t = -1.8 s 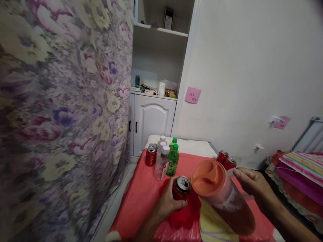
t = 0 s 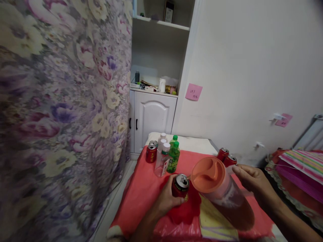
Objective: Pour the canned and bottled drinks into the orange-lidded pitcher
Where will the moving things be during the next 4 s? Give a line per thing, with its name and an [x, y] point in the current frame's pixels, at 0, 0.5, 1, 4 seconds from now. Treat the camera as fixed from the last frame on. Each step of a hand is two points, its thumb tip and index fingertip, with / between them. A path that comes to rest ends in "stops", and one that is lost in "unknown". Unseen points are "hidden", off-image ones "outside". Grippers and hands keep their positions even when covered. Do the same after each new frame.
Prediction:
right hand: [232, 167]/[246, 181] [232, 166]/[247, 180] [232, 166]/[247, 180] [231, 165]/[239, 182]

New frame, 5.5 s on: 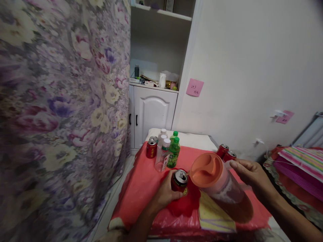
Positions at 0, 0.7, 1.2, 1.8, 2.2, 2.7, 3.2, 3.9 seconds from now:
clear pitcher with orange lid: [221, 187] hidden hidden [223, 178] [218, 173] stops
red can with black top band: [179, 182] [180, 182] [181, 180] [176, 176] [178, 176] [179, 176] [181, 178] [180, 181]
left hand: [185, 196]/[181, 174] [183, 197]/[182, 174] [187, 194]/[183, 171] [183, 185]/[176, 165] [184, 185]/[178, 166] [185, 185]/[179, 167] [187, 186]/[181, 167] [186, 191]/[180, 170]

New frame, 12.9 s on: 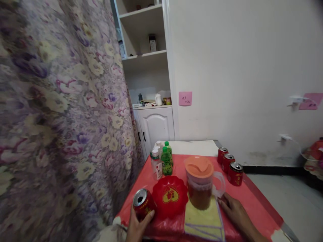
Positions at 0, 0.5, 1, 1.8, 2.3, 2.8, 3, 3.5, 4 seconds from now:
red can with yellow lettering: [144, 204] [149, 194] [158, 183] [164, 183] [167, 182] [167, 182] [169, 183] [166, 184] [165, 181]
left hand: [151, 208]/[142, 198] [156, 198]/[147, 185] [162, 190]/[161, 174] unknown
right hand: [219, 199]/[220, 204] [217, 197]/[215, 199] [218, 198]/[222, 208] [218, 197]/[223, 206] [229, 190]/[225, 189] [221, 176]/[222, 188] [223, 177]/[226, 191] [220, 175]/[224, 189] [217, 172]/[221, 187]

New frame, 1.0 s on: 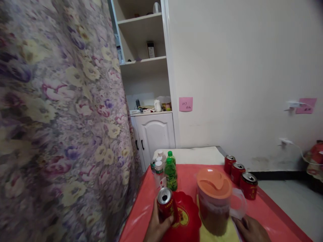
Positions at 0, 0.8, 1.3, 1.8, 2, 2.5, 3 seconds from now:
red can with yellow lettering: [166, 204] [172, 202] [176, 201] [176, 201] [177, 201] [176, 203] [174, 200]
right hand: [234, 216]/[240, 229] [234, 215]/[241, 226] [250, 208]/[243, 206] [241, 192]/[242, 206] [242, 193]/[248, 210] [239, 190]/[245, 208] [236, 188]/[243, 206]

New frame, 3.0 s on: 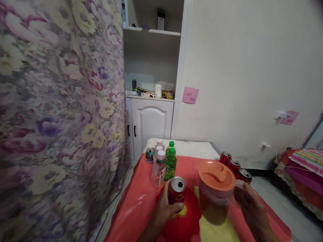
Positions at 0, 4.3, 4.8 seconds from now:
clear pitcher with orange lid: [216, 192] [221, 218] [222, 219]
red can with yellow lettering: [177, 192] [178, 200] [178, 201]
left hand: [183, 205]/[176, 181] [181, 221]/[180, 191] [182, 221]/[180, 191]
right hand: [243, 183]/[247, 200] [229, 180]/[245, 197] [231, 180]/[246, 197]

